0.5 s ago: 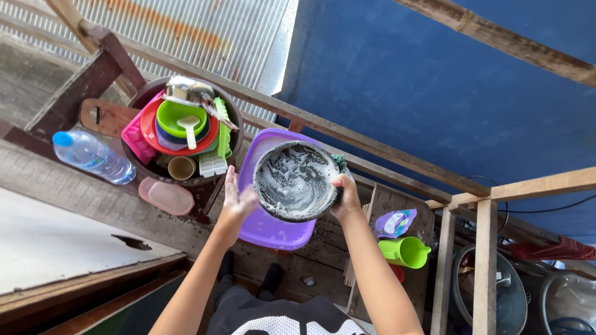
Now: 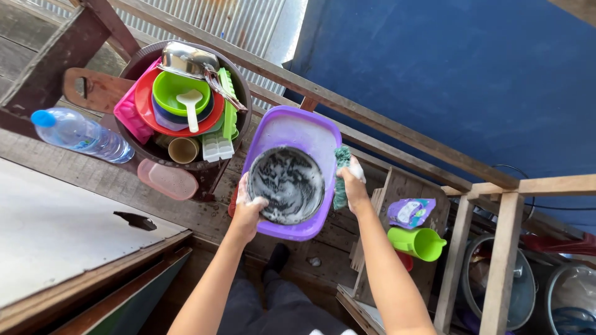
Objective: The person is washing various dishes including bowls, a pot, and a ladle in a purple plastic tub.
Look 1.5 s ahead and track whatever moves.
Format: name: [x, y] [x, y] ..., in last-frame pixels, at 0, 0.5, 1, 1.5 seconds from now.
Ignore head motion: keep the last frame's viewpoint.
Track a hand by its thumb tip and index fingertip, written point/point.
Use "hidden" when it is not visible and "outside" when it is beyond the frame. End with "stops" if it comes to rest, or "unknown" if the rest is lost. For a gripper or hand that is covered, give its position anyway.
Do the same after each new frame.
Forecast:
green scouring sponge: [342, 177] [280, 187] [306, 183] [299, 188]
left hand: [265, 202]/[256, 171] [279, 205]/[270, 178] [281, 197]/[274, 174] [270, 199]/[262, 181]
right hand: [336, 170]/[336, 161] [285, 197]/[286, 179] [298, 189]/[313, 181] [293, 198]/[306, 186]

